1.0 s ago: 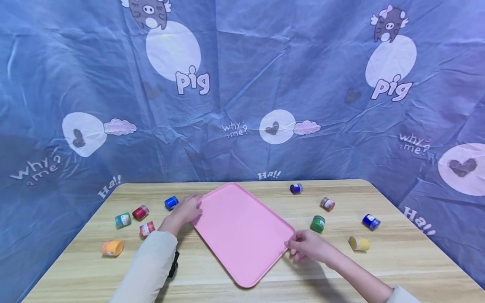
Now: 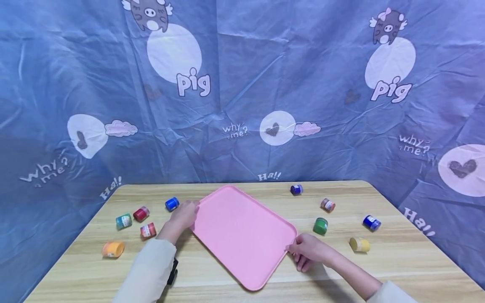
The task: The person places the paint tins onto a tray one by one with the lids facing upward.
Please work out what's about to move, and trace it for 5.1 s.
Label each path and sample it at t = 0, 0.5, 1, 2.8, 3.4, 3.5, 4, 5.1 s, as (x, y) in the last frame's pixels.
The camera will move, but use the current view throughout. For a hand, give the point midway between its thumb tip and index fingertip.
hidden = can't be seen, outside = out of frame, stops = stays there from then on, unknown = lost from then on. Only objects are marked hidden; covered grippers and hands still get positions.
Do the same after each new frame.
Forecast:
left hand: (200, 209) (194, 218) (195, 217) (197, 228) (193, 237) stops
right hand: (295, 255) (300, 247) (298, 244) (306, 240) (305, 235) (305, 235) (306, 235) (329, 219)

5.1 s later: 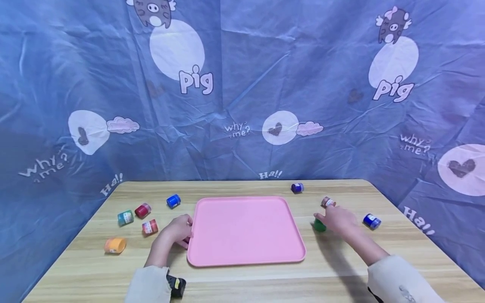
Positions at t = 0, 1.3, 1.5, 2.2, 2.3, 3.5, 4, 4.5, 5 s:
green paint tin: (320, 225) (311, 219) (311, 219) (307, 216) (306, 214) (282, 200) (277, 198) stops
right hand: (329, 217) (319, 225) (319, 225) (316, 221) (315, 220) (289, 206) (283, 203) stops

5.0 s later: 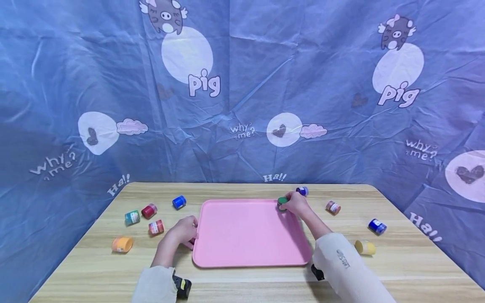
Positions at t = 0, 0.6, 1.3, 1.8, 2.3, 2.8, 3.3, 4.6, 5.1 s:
yellow paint tin: (365, 247) (365, 247) (365, 247) (365, 247) (365, 247) (365, 247) (366, 244) (354, 234) (336, 225)
right hand: (288, 206) (287, 207) (294, 205) (314, 209) (340, 223) (372, 248) (372, 251) (359, 243) (340, 232)

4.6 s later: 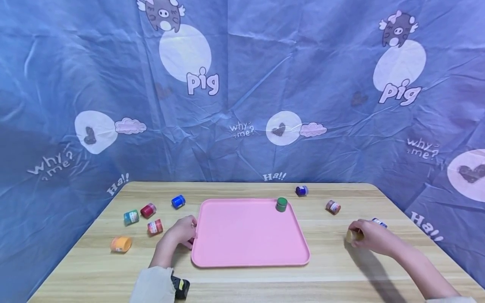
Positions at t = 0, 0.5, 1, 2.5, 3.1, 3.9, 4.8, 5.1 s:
yellow paint tin: (354, 236) (337, 226) (319, 221) (286, 211) (284, 214) stops
right hand: (359, 243) (340, 232) (322, 226) (291, 212) (290, 216) (291, 217) (330, 199) (340, 203)

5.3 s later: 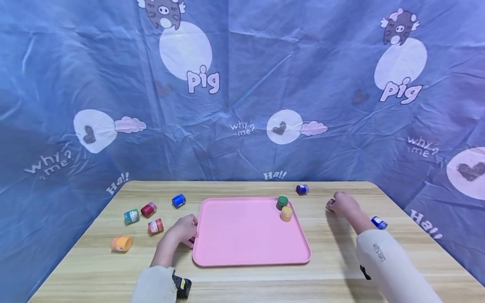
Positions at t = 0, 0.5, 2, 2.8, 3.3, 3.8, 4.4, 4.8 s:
reddish-brown paint tin: (331, 205) (331, 204) (322, 206) (310, 211) (299, 215) (295, 220) (293, 224) (293, 224)
right hand: (342, 206) (339, 207) (327, 208) (313, 214) (303, 218) (299, 224) (299, 228) (298, 229)

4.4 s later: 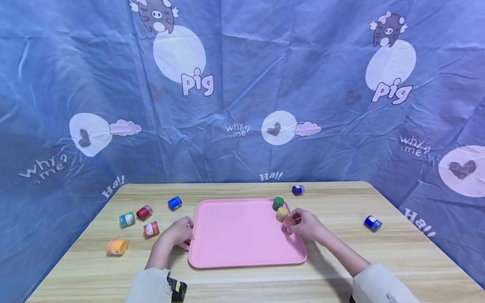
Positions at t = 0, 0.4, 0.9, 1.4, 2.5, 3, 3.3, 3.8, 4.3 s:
dark blue paint tin: (373, 223) (373, 223) (373, 223) (373, 223) (372, 222) (369, 222) (367, 222) (364, 221) (353, 219)
right hand: (294, 228) (294, 229) (294, 229) (307, 221) (382, 223) unknown

